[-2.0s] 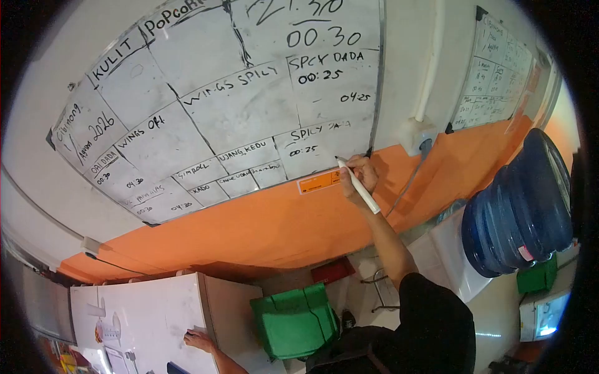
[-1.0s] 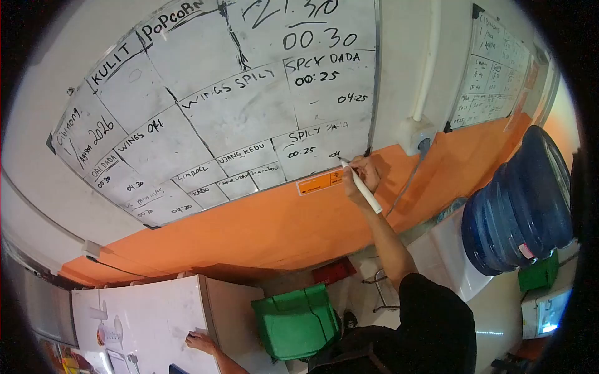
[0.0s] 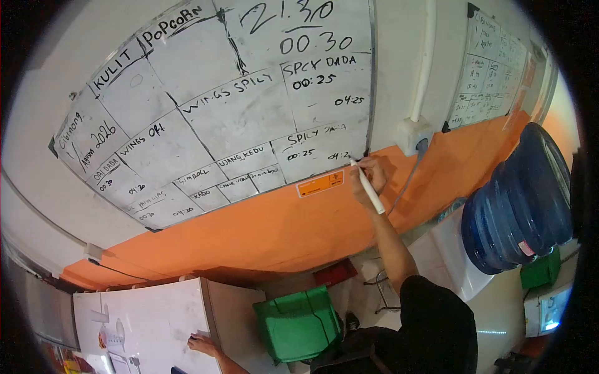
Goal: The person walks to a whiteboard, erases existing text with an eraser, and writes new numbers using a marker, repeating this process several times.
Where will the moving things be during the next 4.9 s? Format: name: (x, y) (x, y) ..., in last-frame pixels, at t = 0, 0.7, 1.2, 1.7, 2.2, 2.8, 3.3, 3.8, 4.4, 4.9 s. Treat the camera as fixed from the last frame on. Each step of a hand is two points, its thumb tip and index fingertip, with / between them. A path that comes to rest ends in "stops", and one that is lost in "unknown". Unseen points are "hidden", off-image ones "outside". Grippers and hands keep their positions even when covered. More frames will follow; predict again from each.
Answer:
white marker pen: (368, 187) (384, 195) (343, 312) (260, 372) outside outside outside outside outside (359, 306)
black marker cap: (193, 337) (194, 336) (200, 365) outside outside outside outside outside outside (199, 363)
blue and black whiteboard eraser: outside outside outside outside outside outside outside outside outside (330, 217)
left hand: (191, 332)/(194, 336) (192, 332)/(194, 334) (232, 344)/(230, 340) outside outside outside outside outside outside outside/(188, 325)
right hand: (351, 164)/(359, 163) (369, 174)/(373, 175) (324, 300)/(322, 295) (239, 370)/(240, 363) outside outside outside outside outside (325, 286)/(351, 255)

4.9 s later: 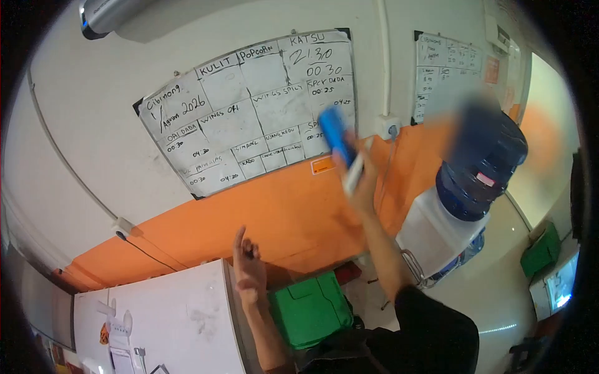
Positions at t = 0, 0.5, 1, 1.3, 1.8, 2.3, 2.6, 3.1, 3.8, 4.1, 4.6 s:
white marker pen: (357, 168) (310, 88) (326, 104) (324, 99) (253, 216) (208, 355) (233, 342) (376, 181) (318, 68) (323, 67) (329, 67)
black marker cap: (251, 250) (258, 337) (253, 329) (254, 322) (215, 317) outside outside (208, 306) hidden hidden hidden
blue and black whiteboard eraser: (336, 136) (307, 67) (321, 82) (314, 78) (229, 211) (208, 354) (214, 354) (214, 354) hidden hidden hidden
left hand: (234, 294)/(243, 228) (243, 338)/(253, 326) (243, 322)/(247, 316) (248, 320)/(246, 316) (208, 322)/(207, 315) outside outside/(191, 372) (215, 306)/(211, 303) (209, 305)/(203, 307) stops
right hand: (338, 153)/(346, 138) (299, 81)/(305, 68) (324, 91)/(335, 78) (319, 88)/(327, 74) (233, 212)/(231, 203) (206, 361)/(199, 353) (222, 340)/(219, 332) (351, 162)/(351, 156) (299, 58)/(303, 56) (303, 58)/(307, 55) (310, 55)/(314, 55)

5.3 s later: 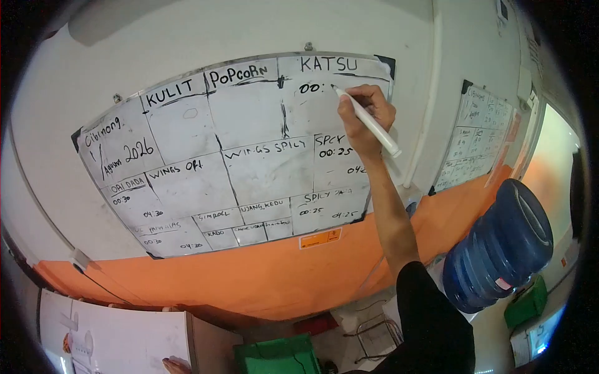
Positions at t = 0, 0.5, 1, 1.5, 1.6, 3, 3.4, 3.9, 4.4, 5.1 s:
white marker pen: (369, 121) (373, 125) (379, 122) (389, 148) (389, 147) (399, 143) (391, 149) (383, 150) (385, 154) (389, 154)
right hand: (340, 94)/(347, 94) (346, 97)/(356, 99) (354, 96)/(361, 98) (370, 124)/(374, 121) (369, 124)/(374, 122) (378, 121)/(379, 121) (371, 124)/(373, 123) (363, 126)/(369, 125) (362, 128)/(369, 127) (368, 126)/(375, 128)

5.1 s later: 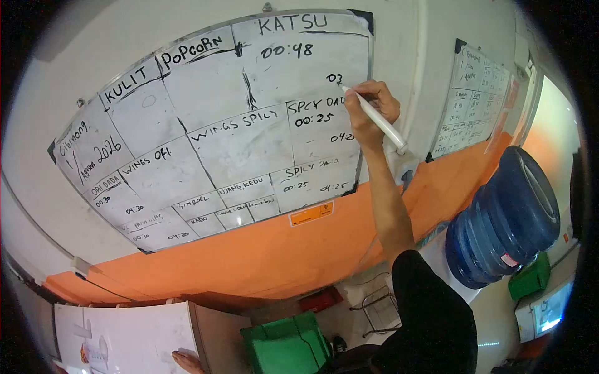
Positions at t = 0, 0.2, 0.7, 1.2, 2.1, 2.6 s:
white marker pen: (374, 117) (380, 112) (382, 114) (388, 121) (385, 121) (336, 269)
right hand: (348, 87)/(356, 88) (357, 85)/(363, 85) (361, 83)/(367, 86) (367, 87)/(372, 91) (363, 87)/(368, 94) (307, 243)/(308, 239)

